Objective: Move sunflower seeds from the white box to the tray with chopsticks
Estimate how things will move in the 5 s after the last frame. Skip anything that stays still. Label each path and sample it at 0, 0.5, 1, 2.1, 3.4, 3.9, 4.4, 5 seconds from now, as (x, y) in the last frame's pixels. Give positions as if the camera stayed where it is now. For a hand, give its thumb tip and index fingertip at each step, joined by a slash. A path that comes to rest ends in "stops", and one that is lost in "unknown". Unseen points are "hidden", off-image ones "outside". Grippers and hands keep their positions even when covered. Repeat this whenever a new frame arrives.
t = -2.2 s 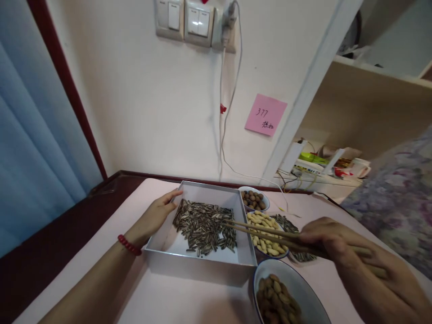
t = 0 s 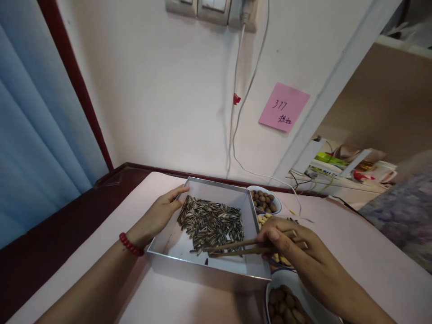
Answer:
pair of wooden chopsticks: (252, 247) (267, 254) (254, 245) (258, 224) (301, 230) hidden hidden (255, 241)
right hand: (271, 231)/(265, 245) (282, 226)/(275, 243) (270, 217)/(261, 233) (271, 213)/(265, 220) (315, 224)/(300, 225) unknown

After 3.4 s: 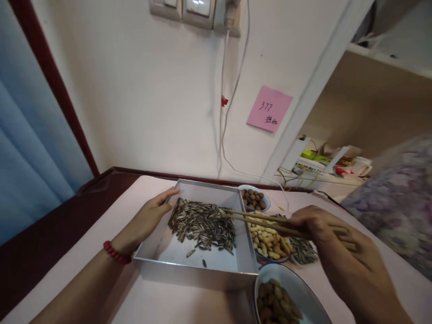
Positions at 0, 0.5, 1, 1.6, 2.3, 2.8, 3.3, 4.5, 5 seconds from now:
pair of wooden chopsticks: (283, 226) hidden hidden (242, 239) (255, 240) (282, 247) (309, 253) hidden hidden

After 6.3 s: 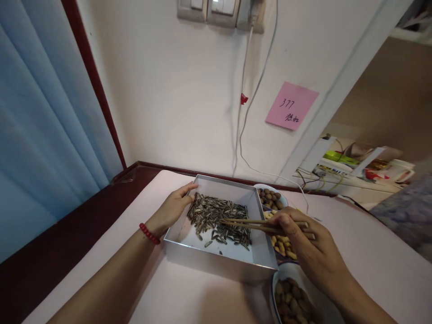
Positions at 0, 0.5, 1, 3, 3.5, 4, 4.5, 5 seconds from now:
pair of wooden chopsticks: (266, 226) hidden hidden hidden (258, 218) (276, 221) (390, 228) (337, 226)

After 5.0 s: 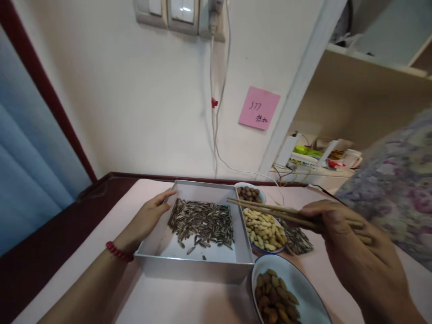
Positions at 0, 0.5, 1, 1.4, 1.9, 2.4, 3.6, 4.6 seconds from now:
pair of wooden chopsticks: (293, 216) (225, 223) (217, 221) (234, 219) (344, 215) (290, 217) (327, 211) (240, 230)
right hand: (325, 213)/(307, 212) (233, 217)/(231, 226) (226, 212)/(226, 222) (251, 210)/(244, 216) (379, 212)/(365, 213) (324, 214)/(306, 213) (369, 208)/(348, 209) (261, 223)/(251, 229)

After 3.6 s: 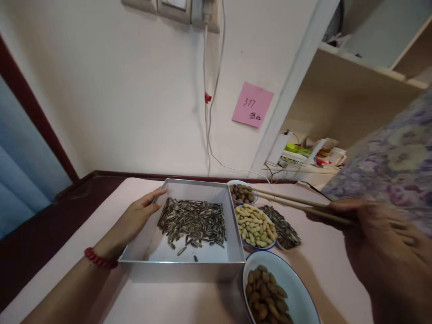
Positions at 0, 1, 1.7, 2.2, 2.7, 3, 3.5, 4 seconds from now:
pair of wooden chopsticks: (319, 210) (233, 232) (224, 227) (365, 228) (277, 222) (234, 219) (239, 218) hidden
right hand: (359, 206)/(339, 207) (255, 224)/(245, 230) (240, 217)/(234, 223) (407, 225)/(388, 226) unknown

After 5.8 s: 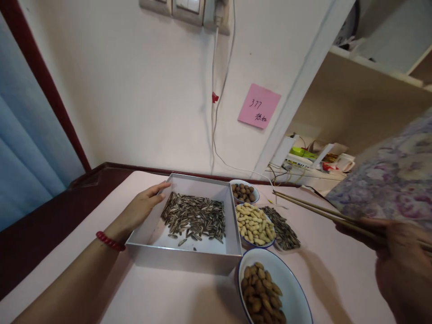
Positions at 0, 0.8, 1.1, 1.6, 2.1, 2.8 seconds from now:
pair of wooden chopsticks: (340, 220) (223, 211) (217, 214) (320, 212) (311, 212) (211, 216)
right hand: (385, 227)/(364, 219) (232, 204)/(227, 210) (227, 206)/(224, 214) (366, 213)/(342, 211) (340, 210)/(322, 208) (219, 207)/(220, 218)

